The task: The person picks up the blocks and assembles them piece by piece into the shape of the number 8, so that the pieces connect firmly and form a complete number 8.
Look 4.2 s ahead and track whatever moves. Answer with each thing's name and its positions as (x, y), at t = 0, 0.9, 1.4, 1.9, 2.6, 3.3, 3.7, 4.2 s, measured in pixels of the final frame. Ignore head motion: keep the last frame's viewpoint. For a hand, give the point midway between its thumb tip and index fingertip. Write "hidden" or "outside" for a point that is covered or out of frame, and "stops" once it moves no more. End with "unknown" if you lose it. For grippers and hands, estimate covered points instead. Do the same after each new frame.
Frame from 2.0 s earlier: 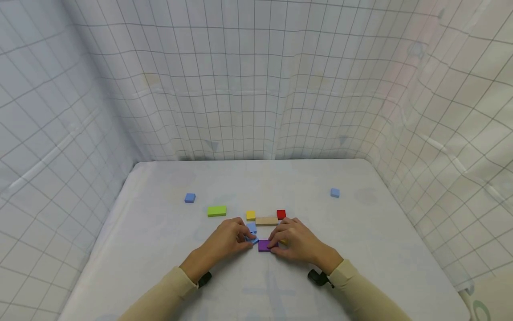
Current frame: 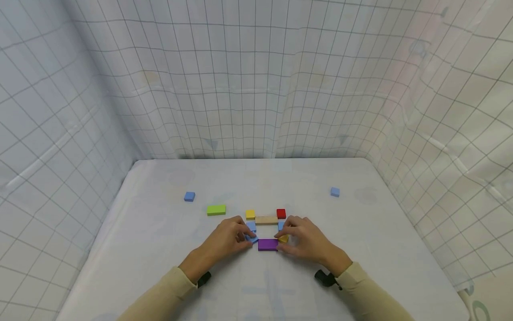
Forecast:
left hand: (244, 241) (244, 241) (240, 229) (239, 227) (240, 227) (240, 226) (238, 214) (239, 213)
right hand: (269, 244) (267, 240) (276, 225) (276, 225) (277, 225) (276, 224) (289, 212) (312, 195)

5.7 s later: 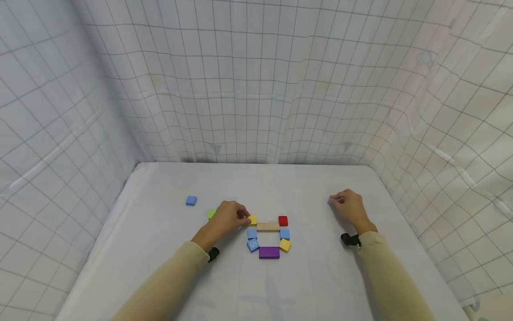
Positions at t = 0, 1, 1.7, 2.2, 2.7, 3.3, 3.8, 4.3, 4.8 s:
small blue square block: (331, 201) (307, 205) (292, 208) (284, 209) stops
right hand: (322, 199) (299, 201) (284, 204) (277, 207) stops

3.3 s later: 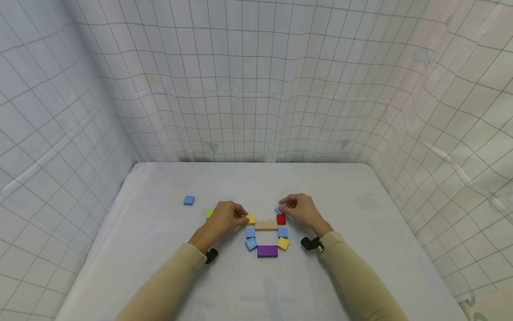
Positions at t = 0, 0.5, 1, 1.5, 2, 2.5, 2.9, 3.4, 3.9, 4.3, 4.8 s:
small blue square block: (189, 201) (189, 201) (189, 201) (189, 201) (189, 200) (189, 200) (189, 200) (198, 201) (213, 201) (221, 200) (232, 202)
left hand: (239, 218) (240, 219) (240, 219) (237, 215) (209, 204) (187, 198) (185, 201) (191, 201) (205, 199) (213, 200) (224, 201)

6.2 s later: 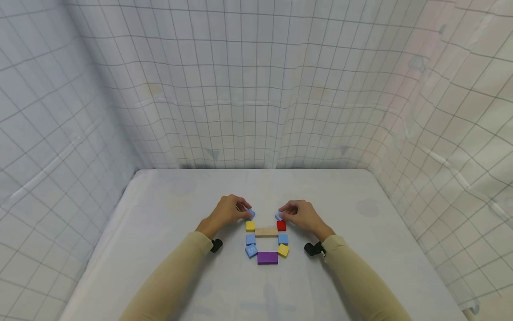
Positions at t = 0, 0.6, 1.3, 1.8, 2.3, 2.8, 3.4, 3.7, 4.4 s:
left hand: (243, 212) (244, 213) (245, 213) (245, 214) (243, 212) (227, 208) (213, 215) (213, 218) (213, 220)

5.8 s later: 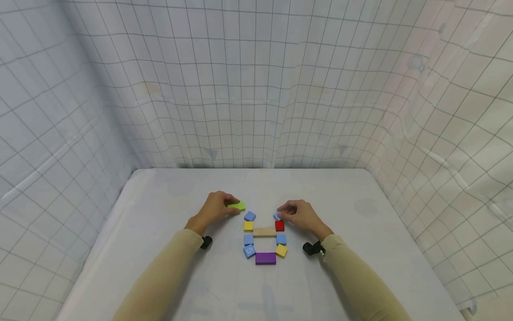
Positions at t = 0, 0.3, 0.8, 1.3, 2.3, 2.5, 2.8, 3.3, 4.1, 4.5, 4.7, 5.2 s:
lime green rectangular block: (236, 207) (242, 204) (251, 201) (259, 204) (264, 210) stops
left hand: (231, 207) (236, 203) (244, 200) (252, 203) (258, 207) (258, 208) (258, 208) (259, 209) (259, 209) (251, 206) (247, 207) (245, 209)

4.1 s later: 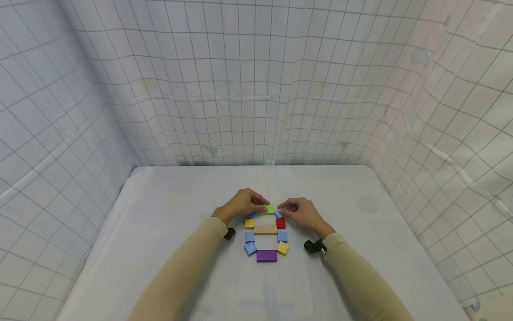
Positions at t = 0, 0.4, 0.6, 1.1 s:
left hand: (259, 207) (252, 204) (247, 205) (246, 206)

